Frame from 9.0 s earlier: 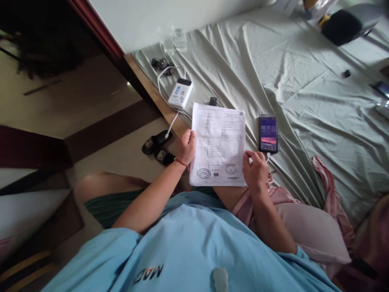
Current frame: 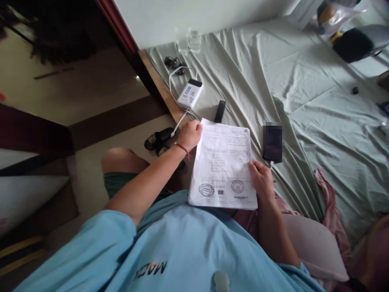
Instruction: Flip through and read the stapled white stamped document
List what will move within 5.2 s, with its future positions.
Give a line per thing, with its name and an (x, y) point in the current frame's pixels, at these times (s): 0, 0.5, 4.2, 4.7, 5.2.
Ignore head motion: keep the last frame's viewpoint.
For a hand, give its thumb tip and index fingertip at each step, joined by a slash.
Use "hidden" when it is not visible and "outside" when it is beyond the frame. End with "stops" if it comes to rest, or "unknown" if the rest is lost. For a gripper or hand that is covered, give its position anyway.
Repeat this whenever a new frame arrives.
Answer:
stapled white stamped document: (224, 164) (227, 164) (228, 168) (231, 167) (231, 167)
left hand: (202, 126)/(200, 132) (206, 122)/(206, 126) (210, 126)/(208, 118) (209, 124)/(207, 113) (210, 124)/(209, 116)
right hand: (249, 163)/(245, 169) (252, 162)/(248, 168) (253, 161)/(249, 164) (255, 160)/(252, 162) (256, 160)/(252, 162)

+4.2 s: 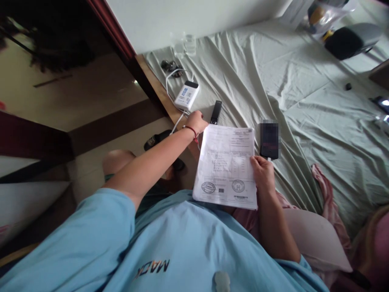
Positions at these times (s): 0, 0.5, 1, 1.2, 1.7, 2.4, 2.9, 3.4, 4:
stapled white stamped document: (226, 165) (229, 164) (229, 165) (230, 163) (230, 163) (232, 167) (231, 156) (229, 154) (226, 154)
left hand: (206, 126)/(204, 118) (206, 123)/(203, 113) (207, 123)/(205, 116) (208, 124)/(205, 115) (206, 114)/(217, 113) (203, 120)/(209, 113) (205, 137)/(203, 143) (203, 134)/(203, 141) (202, 135)/(201, 141)
right hand: (250, 157)/(246, 161) (252, 156)/(249, 159) (252, 156)/(249, 159) (254, 155)/(251, 158) (253, 156)/(251, 159) (256, 156)/(254, 162) (258, 156)/(253, 159) (257, 155)/(255, 156) (251, 156)/(252, 159)

